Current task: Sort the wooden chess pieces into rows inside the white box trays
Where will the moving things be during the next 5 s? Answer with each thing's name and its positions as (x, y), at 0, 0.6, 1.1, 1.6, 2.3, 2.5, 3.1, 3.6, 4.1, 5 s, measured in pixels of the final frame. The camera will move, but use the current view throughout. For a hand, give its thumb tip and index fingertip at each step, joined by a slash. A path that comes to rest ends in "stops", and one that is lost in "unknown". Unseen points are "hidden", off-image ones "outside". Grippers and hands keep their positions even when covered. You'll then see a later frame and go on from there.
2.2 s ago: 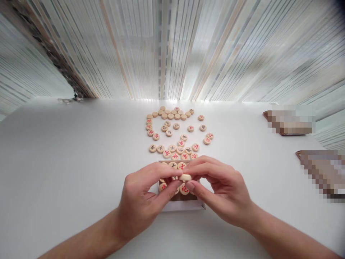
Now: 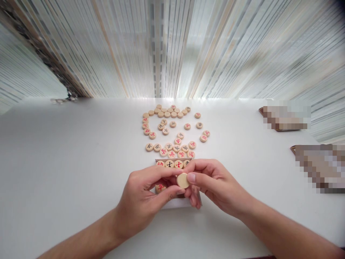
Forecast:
round wooden chess piece with red 兵: (183, 181) (184, 185) (185, 184) (183, 181) (183, 179) (180, 175) (177, 175) (177, 178) (166, 204) (161, 200)
left hand: (184, 188)/(190, 175) (185, 190)/(193, 177) (184, 192)/(191, 178) (181, 189)/(186, 175) (181, 185)/(187, 172) (178, 177)/(180, 171) (180, 175)/(180, 170) (182, 177)/(176, 173) (158, 154)/(161, 158) (160, 160)/(165, 162)
right hand: (182, 177)/(184, 185) (179, 197)/(187, 189) (183, 179)/(187, 189) (182, 210)/(185, 185) (183, 178)/(180, 185) (179, 183)/(175, 178) (184, 179)/(173, 171) (183, 183)/(171, 169) (174, 207)/(164, 210) (172, 211)/(168, 214)

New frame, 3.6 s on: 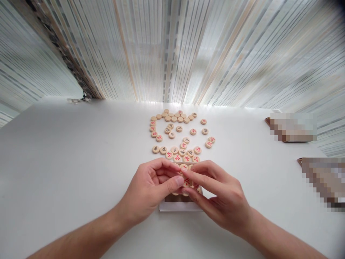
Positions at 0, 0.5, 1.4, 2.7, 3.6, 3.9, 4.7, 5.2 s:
round wooden chess piece with red 兵: (184, 181) (171, 205) (166, 202) stops
round wooden chess piece with red 兵: (197, 150) (197, 150) (197, 150) (197, 150) (184, 181) (185, 179) (185, 179) (187, 177)
left hand: (189, 179)/(183, 175) (166, 156)/(169, 160) (167, 162)/(172, 165) (162, 152)/(163, 155) (185, 177)/(189, 173) (186, 179)/(188, 177) (187, 179)/(191, 174) (189, 184)/(193, 170)
right hand: (189, 186)/(179, 172) (179, 209)/(170, 211) (176, 213)/(172, 216) (200, 150)/(198, 147) (185, 189)/(180, 177) (184, 190)/(180, 174) (186, 182)/(182, 172) (187, 179)/(180, 169)

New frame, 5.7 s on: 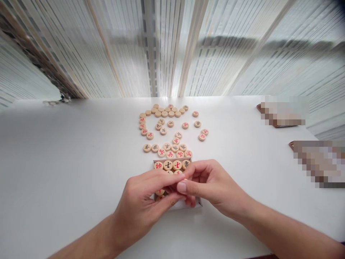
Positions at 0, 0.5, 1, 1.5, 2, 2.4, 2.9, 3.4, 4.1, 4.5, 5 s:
round wooden chess piece with red 兵: (183, 185) (180, 183) (184, 191) (184, 190) (182, 186) (182, 189) (186, 192) stops
left hand: (182, 192)/(191, 179) (182, 190)/(189, 173) (182, 198)/(191, 183) (185, 198)/(192, 189) (182, 195)/(190, 179) (186, 200)/(189, 181) (182, 197)/(191, 187) stops
right hand: (176, 196)/(182, 190) (181, 182)/(174, 187) (180, 219)/(181, 192) (178, 198)/(182, 193) (181, 183)/(174, 188) (181, 216)/(179, 191) (179, 211)/(184, 195) (179, 210)/(182, 195) (180, 214)/(183, 196) (179, 212)/(184, 194) (178, 209)/(184, 195)

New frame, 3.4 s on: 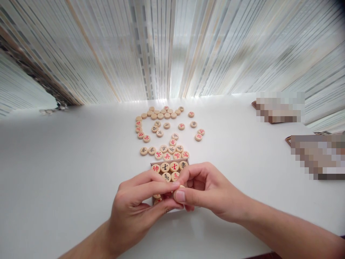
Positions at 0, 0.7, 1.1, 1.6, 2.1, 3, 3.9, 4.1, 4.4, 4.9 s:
round wooden chess piece with red 兵: (180, 194) (180, 195) (180, 194) (180, 195) (176, 187) (174, 180) (172, 176) (174, 179) (173, 179) (175, 183)
left hand: (179, 200)/(185, 189) (179, 201)/(185, 189) (177, 200)/(184, 189) (179, 202)/(184, 191) (174, 193)/(180, 180) (173, 188)/(175, 174) (170, 179)/(182, 169) (173, 181)/(183, 171) (171, 184)/(177, 167) (177, 189)/(185, 169)
right hand: (173, 213)/(177, 197) (174, 217)/(178, 198) (173, 215)/(179, 196) (172, 212)/(180, 197) (174, 209)/(171, 187) (175, 183)/(170, 172) (174, 184)/(168, 168) (174, 186)/(170, 171) (173, 187)/(177, 185) (172, 192)/(177, 192)

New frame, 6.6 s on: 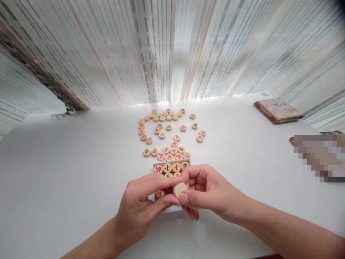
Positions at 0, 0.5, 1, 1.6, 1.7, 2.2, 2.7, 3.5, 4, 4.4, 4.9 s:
round wooden chess piece with red 兵: (180, 191) (181, 193) (175, 181) (174, 185) (175, 186) (174, 194) (164, 209) (160, 208) stops
left hand: (182, 201)/(186, 183) (184, 202)/(190, 188) (172, 181)/(177, 175) (174, 181)/(188, 180) (175, 180)/(190, 185) (158, 173)/(174, 179) (153, 165)/(168, 170) (155, 167)/(170, 173) (155, 167)/(170, 174) (156, 167)/(170, 173) (154, 164)/(166, 169)
right hand: (175, 211)/(182, 195) (175, 194)/(183, 198) (176, 193)/(173, 177) (179, 189)/(171, 178) (178, 189)/(172, 179) (178, 198)/(174, 192) (167, 210)/(164, 209) (167, 215)/(160, 215) (166, 216)/(159, 212) (164, 219)/(159, 213) (176, 198)/(170, 200)

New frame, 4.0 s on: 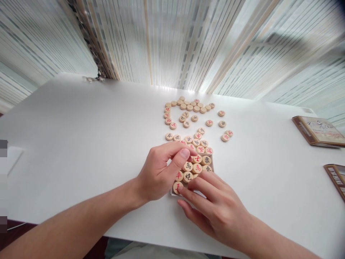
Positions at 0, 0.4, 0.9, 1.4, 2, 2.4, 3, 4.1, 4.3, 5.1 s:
round wooden chess piece with black 卒: (204, 143) (204, 143) (204, 143) (204, 143) (204, 143) (204, 143) (203, 159) (204, 166) (204, 166) (208, 175)
left hand: (188, 149)/(199, 160) (188, 149)/(198, 159) (185, 146)/(195, 154) (176, 135)/(180, 140) (178, 141)/(181, 144) (180, 143)/(184, 147) (195, 160)/(199, 156) (204, 169)/(207, 161) (205, 173)/(208, 162) (208, 182)/(226, 174)
right hand: (183, 197)/(177, 192) (181, 199)/(176, 192) (199, 184)/(194, 184) (242, 134)/(236, 134) (213, 142)/(207, 141) (203, 142)/(202, 141) (207, 162)/(203, 155) (207, 168)/(199, 156) (205, 175)/(198, 155) (203, 181)/(208, 183)

